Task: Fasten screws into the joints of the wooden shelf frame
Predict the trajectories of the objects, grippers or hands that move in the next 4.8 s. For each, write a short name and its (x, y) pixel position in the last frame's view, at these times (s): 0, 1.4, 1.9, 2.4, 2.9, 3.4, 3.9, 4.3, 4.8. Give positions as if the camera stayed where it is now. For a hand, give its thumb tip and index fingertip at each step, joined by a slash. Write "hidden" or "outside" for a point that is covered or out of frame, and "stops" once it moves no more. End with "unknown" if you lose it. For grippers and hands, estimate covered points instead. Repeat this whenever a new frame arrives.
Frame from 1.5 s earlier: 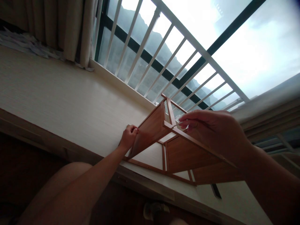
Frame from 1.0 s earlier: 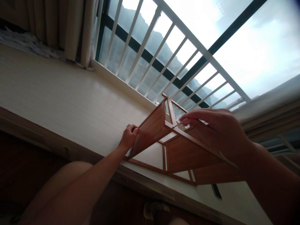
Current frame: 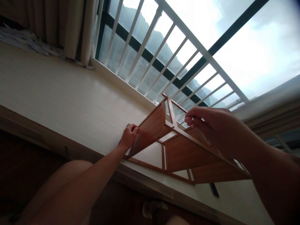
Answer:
right hand: (187, 120)/(188, 126) (179, 117)/(195, 131) (183, 121)/(187, 128) (181, 122)/(187, 129) (180, 113)/(195, 131) (181, 121)/(186, 129) (180, 121)/(190, 132) (181, 113)/(195, 132) (182, 120)/(185, 125)

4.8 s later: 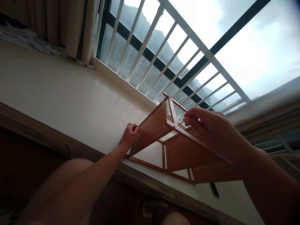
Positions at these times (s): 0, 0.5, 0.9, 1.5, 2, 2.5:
right hand: (184, 120)/(186, 124) (180, 120)/(184, 127) (180, 120)/(183, 126) (179, 120)/(183, 128) (181, 120)/(185, 128) (179, 122)/(189, 130)

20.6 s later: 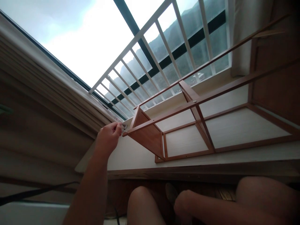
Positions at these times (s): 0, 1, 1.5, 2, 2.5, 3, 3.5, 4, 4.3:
wooden shelf frame: (197, 119) (197, 119) (197, 119) (197, 119) (197, 119) (175, 126) (160, 130) (150, 133) (148, 133)
small metal hex key: (123, 128) (108, 138) (103, 140) (103, 139) (119, 131) (133, 128) (119, 129) (113, 132) (112, 133)
left hand: (121, 125)/(120, 134) (106, 133)/(105, 140) (101, 135)/(101, 139) (101, 133)/(102, 137) (114, 126)/(117, 129) (126, 121)/(130, 125) (113, 126)/(116, 126) (108, 130)/(109, 130) (107, 130)/(109, 130)
right hand: outside outside outside (170, 189)/(172, 183) (185, 207)/(186, 197) (195, 223)/(198, 211) (204, 224)/(207, 212) (201, 204)/(204, 195) (194, 176)/(196, 170)

